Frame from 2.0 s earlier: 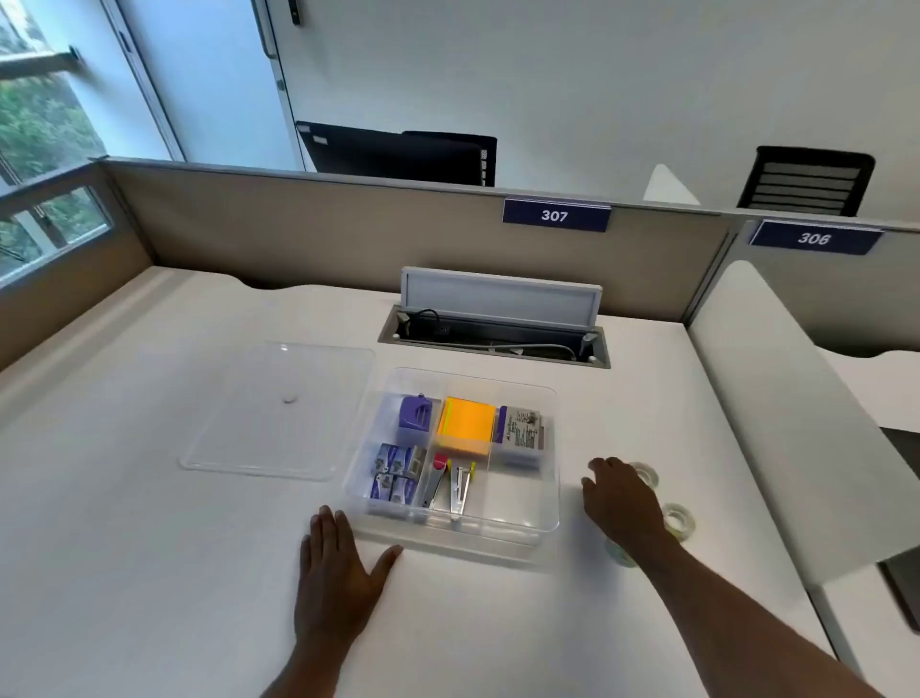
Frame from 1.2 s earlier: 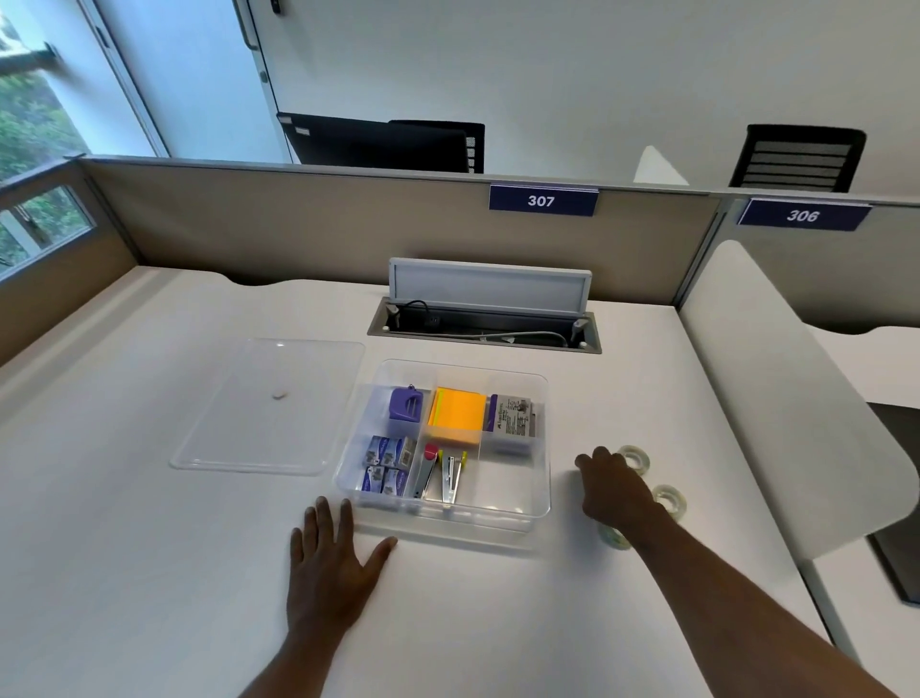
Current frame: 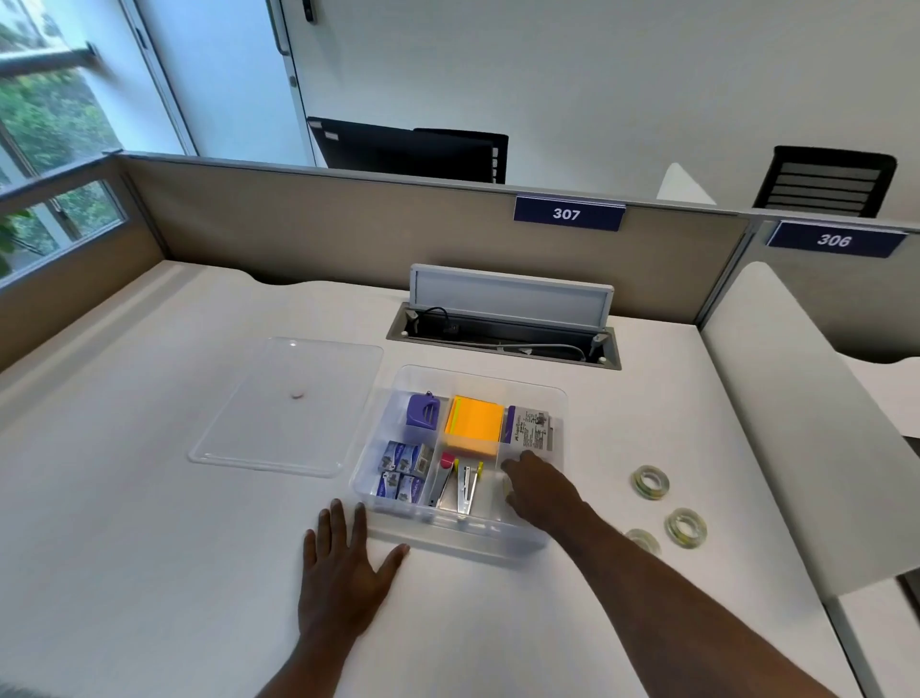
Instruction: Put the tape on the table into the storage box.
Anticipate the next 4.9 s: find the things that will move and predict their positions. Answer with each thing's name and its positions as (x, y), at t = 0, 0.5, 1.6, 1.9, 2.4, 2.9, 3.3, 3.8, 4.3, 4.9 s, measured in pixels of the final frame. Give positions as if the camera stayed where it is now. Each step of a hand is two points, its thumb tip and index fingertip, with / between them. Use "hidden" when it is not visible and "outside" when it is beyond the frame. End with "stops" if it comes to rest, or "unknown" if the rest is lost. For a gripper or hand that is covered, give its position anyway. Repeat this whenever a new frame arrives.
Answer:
clear tape roll: (535, 464) (507, 481) stops
clear tape roll: (641, 544) hidden (551, 458) (522, 479) (531, 491) stops
clear tape roll: (650, 482) (650, 482) (650, 482) (650, 482) (650, 482) (611, 467) (579, 455) (536, 439) (506, 495) (508, 512)
clear tape roll: (686, 528) (686, 528) (686, 528) (686, 528) (686, 528) (686, 528) (686, 528) (686, 528) (686, 528) (661, 507)
right hand: (510, 489)/(505, 465) (591, 452)/(590, 437) (552, 470)/(546, 439) (529, 487)/(521, 464) (530, 447)/(534, 438) (608, 487)/(639, 467) (629, 507)/(627, 507) (531, 451)/(529, 424) (494, 508)/(503, 479) (661, 514)/(684, 503)

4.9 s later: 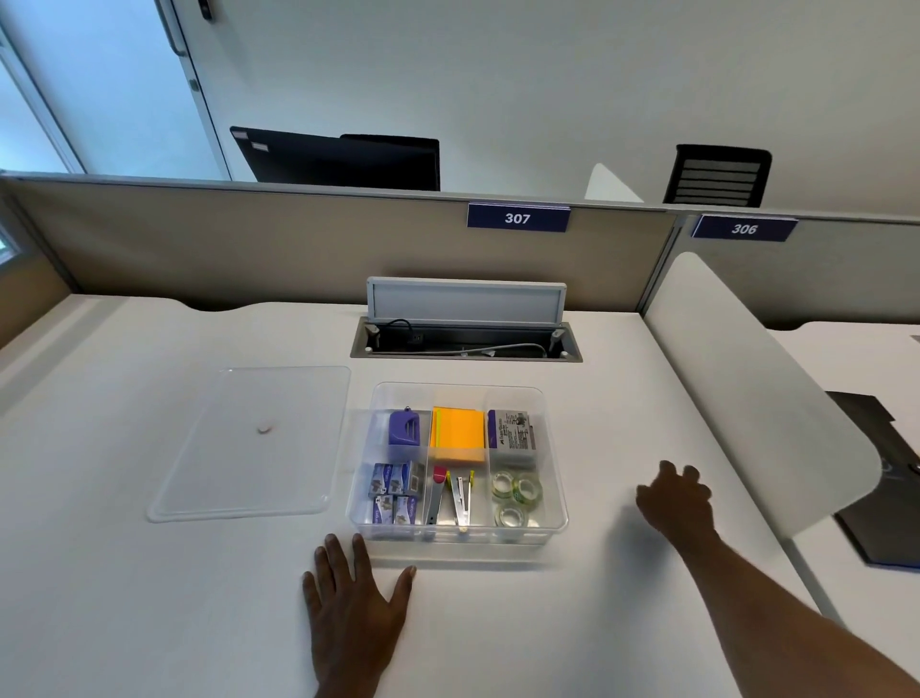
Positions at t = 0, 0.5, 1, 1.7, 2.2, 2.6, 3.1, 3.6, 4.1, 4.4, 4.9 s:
clear tape roll: (641, 484) (624, 471) (526, 458) (535, 513) hidden hidden hidden hidden hidden hidden hidden
right hand: (645, 492)/(663, 478) (625, 479)/(622, 461) (527, 475)/(515, 448) (539, 458)/(531, 444) (521, 484)/(521, 469) (516, 486)/(518, 469) (507, 480)/(507, 461) (501, 484)/(510, 459) (492, 488)/(503, 459) (516, 466)/(517, 448) (517, 500)/(523, 475)

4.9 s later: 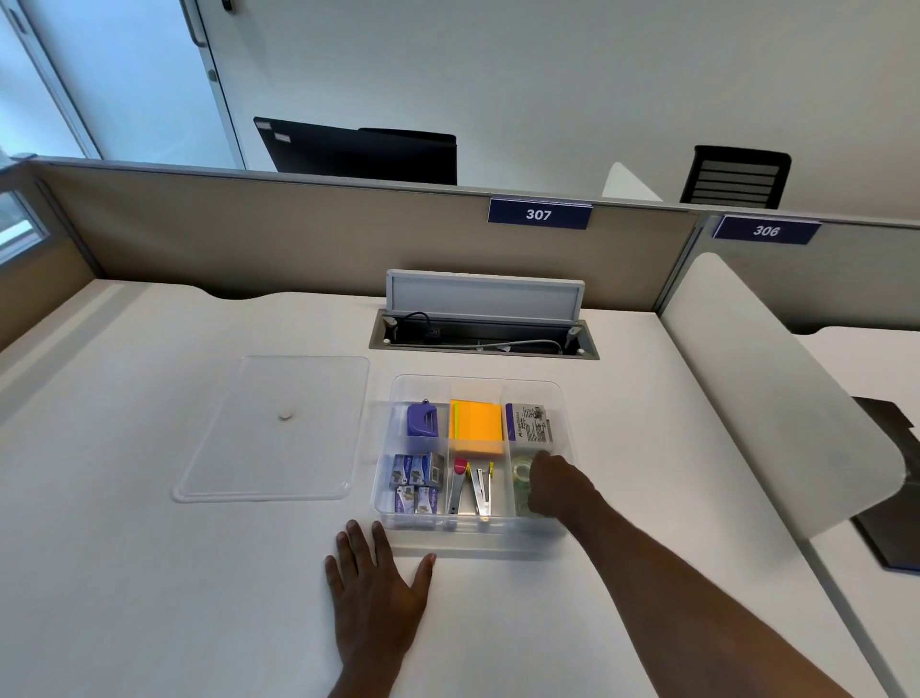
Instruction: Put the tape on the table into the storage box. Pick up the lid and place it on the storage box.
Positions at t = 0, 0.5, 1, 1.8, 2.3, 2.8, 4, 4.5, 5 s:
clear plastic lid: (280, 425) (280, 425) (280, 425) (280, 425) (280, 425) (280, 425) (275, 418) (253, 373) (340, 278)
left hand: (427, 551)/(374, 528) (426, 548)/(376, 532) (428, 552)/(375, 529) (428, 553)/(376, 532) (427, 553)/(375, 531) (346, 517)/(322, 509) (225, 451)/(198, 460) (188, 364)/(186, 379) (259, 302)/(257, 302)
right hand: (536, 493)/(542, 469) (520, 494)/(533, 464) (535, 465)/(542, 449) (524, 477)/(535, 461) (532, 458)/(540, 445) (470, 420)/(483, 398) (329, 433)/(326, 438) (323, 379)/(331, 386) (440, 265)/(410, 305)

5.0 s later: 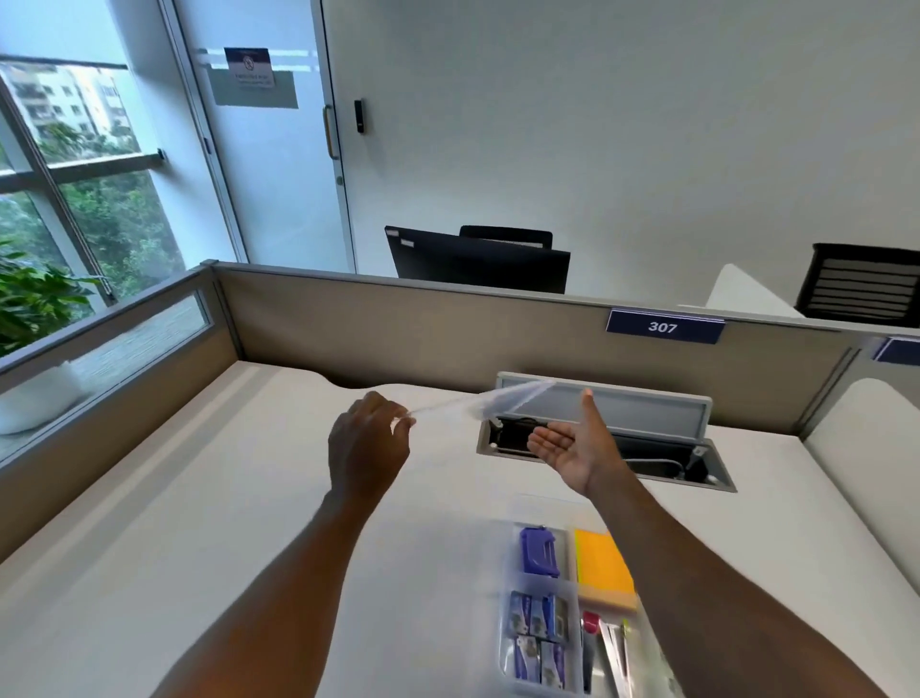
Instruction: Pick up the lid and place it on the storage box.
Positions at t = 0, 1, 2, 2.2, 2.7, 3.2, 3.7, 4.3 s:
clear plastic lid: (482, 402) (604, 536) (623, 608) (624, 609) (620, 603) (619, 601) stops
left hand: (404, 422)/(402, 422) (509, 542)/(506, 545) (514, 599)/(506, 593) (513, 601)/(513, 599) (507, 592)/(502, 582) (503, 588)/(505, 585) (513, 570)/(493, 564) (515, 501)/(520, 529)
right hand: (579, 392)/(539, 425) (712, 572)/(707, 576) (740, 650)/(761, 659) (740, 651)/(754, 656) (739, 653)/(744, 664) (742, 639)/(727, 652) (727, 596)/(738, 648) (719, 547)/(709, 552)

